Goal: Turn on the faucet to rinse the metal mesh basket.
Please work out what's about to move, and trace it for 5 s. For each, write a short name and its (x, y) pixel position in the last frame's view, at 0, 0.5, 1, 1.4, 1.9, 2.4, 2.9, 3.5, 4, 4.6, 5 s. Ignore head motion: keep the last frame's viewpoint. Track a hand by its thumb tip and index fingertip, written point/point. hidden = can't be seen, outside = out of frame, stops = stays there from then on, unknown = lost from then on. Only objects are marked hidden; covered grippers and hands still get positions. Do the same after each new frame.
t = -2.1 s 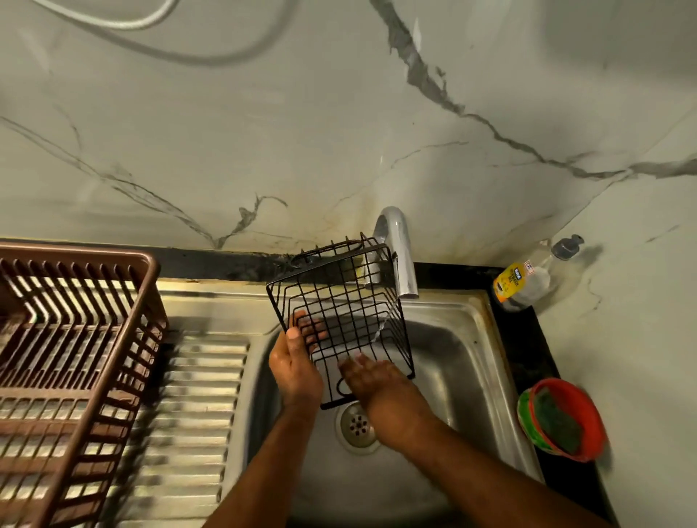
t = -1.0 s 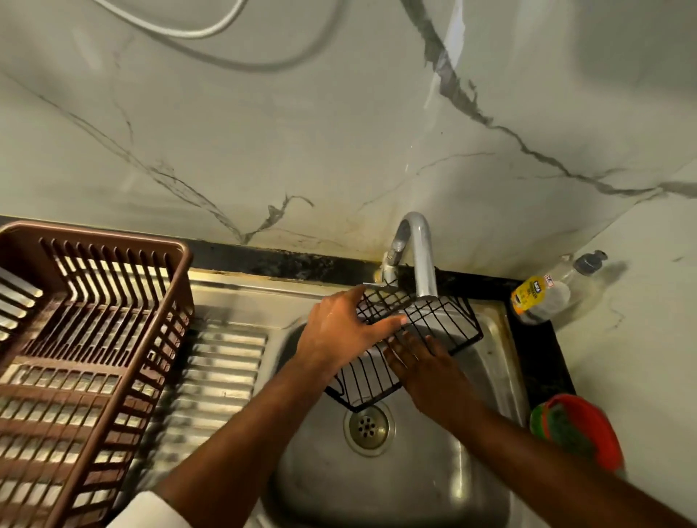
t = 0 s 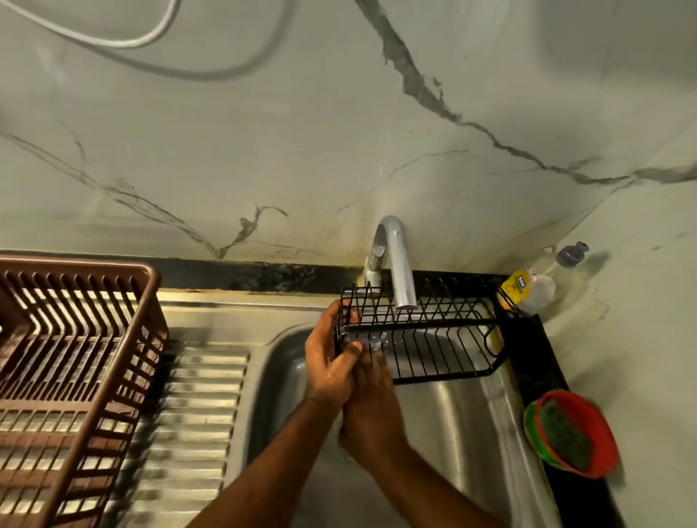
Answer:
black wire mesh basket: (427, 330) (407, 330) (394, 339) (384, 348) (355, 372) (374, 355) (391, 347) (398, 347) (377, 358) (384, 409) (383, 395)
left hand: (352, 340)/(335, 308) (331, 331)/(318, 304) (322, 339)/(309, 312) (325, 332)/(319, 298) (352, 337)/(341, 285) (359, 351)/(322, 290) (351, 332)/(336, 299) (358, 338)/(343, 304) (337, 341)/(326, 320) (371, 313)/(381, 330) (339, 327)/(356, 348)
right hand: (344, 442)/(344, 355) (418, 393)/(424, 336) (376, 407)/(356, 344) (395, 455)/(412, 390) (406, 396)/(432, 352) (413, 369)/(409, 383) (380, 436)/(374, 384) (352, 436)/(330, 398) (375, 457)/(368, 397) (385, 326)/(374, 314) (361, 412)/(342, 411)

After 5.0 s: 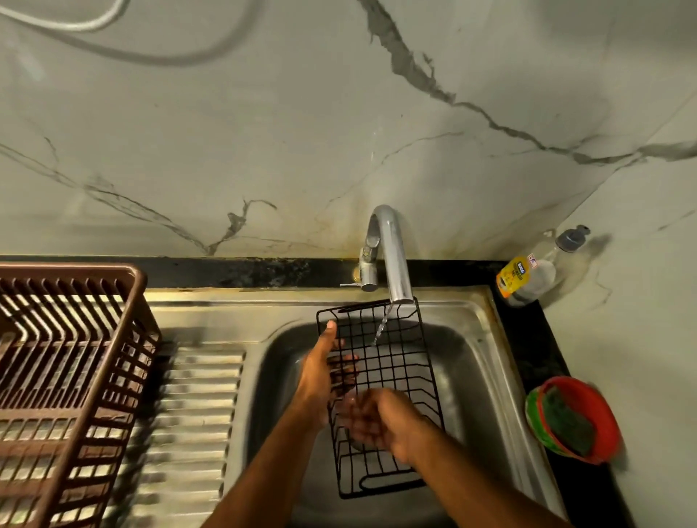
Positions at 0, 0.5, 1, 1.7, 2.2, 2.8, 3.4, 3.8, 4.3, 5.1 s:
black wire mesh basket: (381, 390) (387, 411) (371, 389) (399, 391) (378, 384) (366, 378) (375, 398) (374, 433) (362, 420) (363, 430)
left hand: (334, 323)/(352, 343) (341, 333)/(366, 347) (331, 326)/(345, 339) (341, 346)/(356, 351) (324, 340)/(335, 354) (312, 343)/(323, 350) (339, 342)/(327, 349) (304, 373)/(317, 400) (323, 379)/(332, 403) (330, 391)/(339, 406)
right hand: (360, 407)/(341, 407) (362, 327)/(344, 336) (372, 406)/(353, 422) (358, 352)/(345, 338) (366, 371)/(348, 364) (374, 389)/(359, 384) (350, 494)/(341, 459) outside/(390, 492) (418, 485)/(393, 451) (416, 471)/(398, 438)

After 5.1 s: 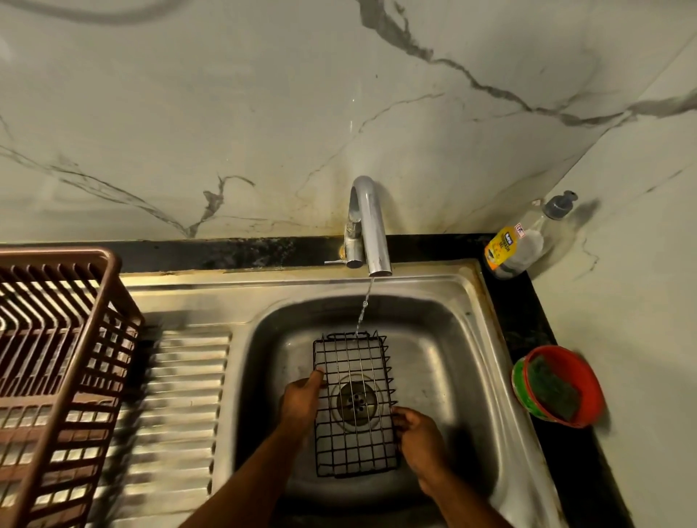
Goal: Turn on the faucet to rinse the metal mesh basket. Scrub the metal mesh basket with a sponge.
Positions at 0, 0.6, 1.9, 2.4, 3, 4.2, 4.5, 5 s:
green sponge: (553, 388) (553, 388) (553, 388) (539, 380) (561, 349) (419, 397) (420, 398) (366, 303)
left hand: (320, 368)/(329, 382) (311, 305)/(316, 308) (377, 340)/(367, 315) (450, 394)/(439, 372) (382, 393)/(380, 387) (324, 375)/(325, 388) (301, 375)/(331, 383) (309, 370)/(323, 393)
right hand: (407, 442)/(389, 411) (394, 356)/(392, 346) (404, 394)/(396, 369) (558, 392)/(556, 375) (579, 367)/(581, 360) (428, 384)/(420, 383) (435, 388)/(422, 383) (383, 321)/(379, 295)

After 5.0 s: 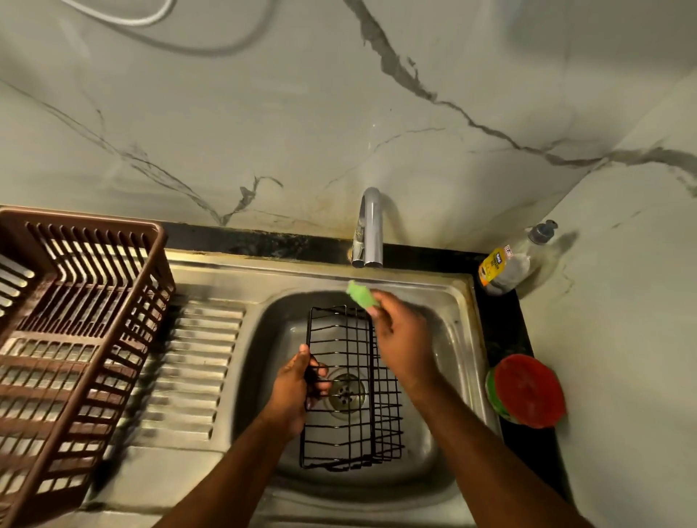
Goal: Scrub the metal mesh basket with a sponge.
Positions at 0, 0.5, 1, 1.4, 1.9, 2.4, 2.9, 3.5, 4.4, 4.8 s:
black wire mesh basket: (351, 390) (341, 378) (337, 372) (333, 375) (329, 363) (334, 370) (342, 380) (328, 389) (348, 386) (341, 368)
green sponge: (363, 295) (338, 460) (341, 313) (364, 384) (330, 410) (383, 390) (404, 316) (395, 441) (344, 354) (356, 438)
left hand: (307, 346)/(316, 366) (290, 343)/(297, 360) (289, 335)/(293, 356) (283, 339)/(286, 362) (276, 336)/(281, 355) (285, 342)/(293, 363) (290, 345)/(294, 367) (284, 353)/(283, 373) (331, 337)/(349, 347) (323, 328)/(337, 344)
right hand: (374, 310)/(374, 288) (363, 463)/(338, 444) (351, 329)/(341, 312) (384, 395)/(369, 369) (353, 428)/(325, 409) (378, 416)/(375, 396) (416, 323)/(412, 310) (409, 436)/(391, 417) (355, 370)/(346, 356) (374, 440)/(353, 421)

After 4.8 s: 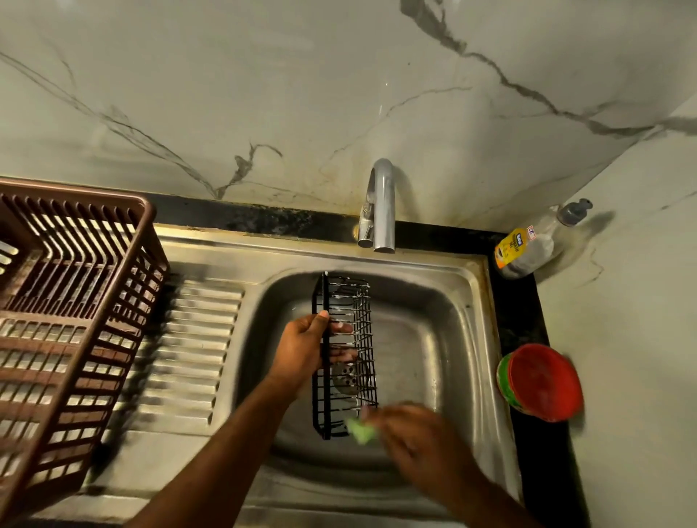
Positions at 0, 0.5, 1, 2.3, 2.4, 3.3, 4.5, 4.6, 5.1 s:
black wire mesh basket: (345, 355) (345, 358) (360, 375) (359, 346) (365, 353) (356, 366) (351, 362) (351, 363) (361, 378)
green sponge: (360, 431) (363, 420) (394, 427) (371, 371) (365, 412) (387, 308) (359, 427) (379, 405) (419, 389)
left hand: (327, 314)/(341, 330) (313, 309)/(329, 315) (316, 326)/(334, 322) (339, 335)/(365, 339) (341, 332)/(365, 339) (334, 319)/(365, 340) (322, 324)/(349, 341) (327, 346)/(353, 367) (346, 334)/(378, 363)
right hand: (379, 433)/(358, 414) (377, 450)/(351, 440) (394, 416)/(389, 409) (384, 385)/(360, 375) (388, 424)/(359, 418) (399, 303)/(392, 302) (375, 435)/(356, 413) (390, 412)/(379, 392) (432, 387)/(426, 368)

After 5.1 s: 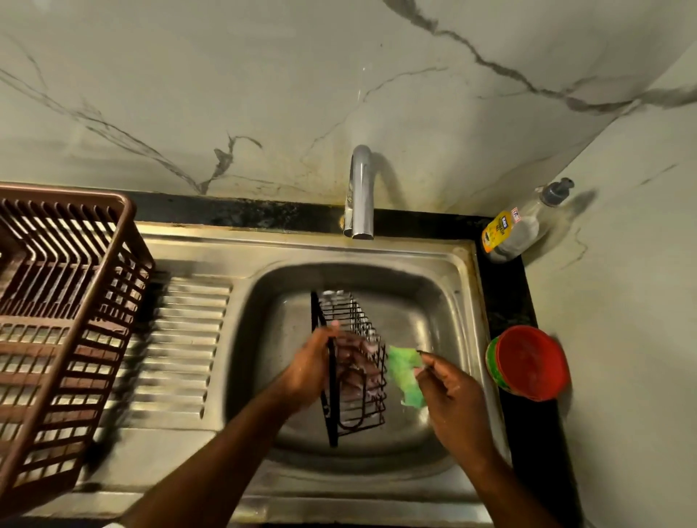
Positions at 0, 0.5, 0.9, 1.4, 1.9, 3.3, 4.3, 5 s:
black wire mesh basket: (350, 367) (350, 381) (340, 340) (330, 348) (326, 346) (337, 372) (358, 367) (346, 364)
green sponge: (406, 375) (332, 319) (359, 447) (345, 389) (431, 356) (331, 349) (353, 330) (344, 330)
left hand: (333, 324)/(367, 351) (318, 302)/(362, 324) (302, 285)/(353, 305) (297, 279)/(355, 314) (370, 395)/(377, 385) (304, 365)/(307, 356) (334, 361)/(339, 360) (317, 345)/(311, 325)
right hand: (419, 372)/(413, 354) (338, 345)/(321, 327) (383, 448)/(355, 431) (361, 413)/(347, 389) (445, 351)/(440, 339) (339, 356)/(328, 345) (358, 325)/(357, 317) (350, 326)/(352, 318)

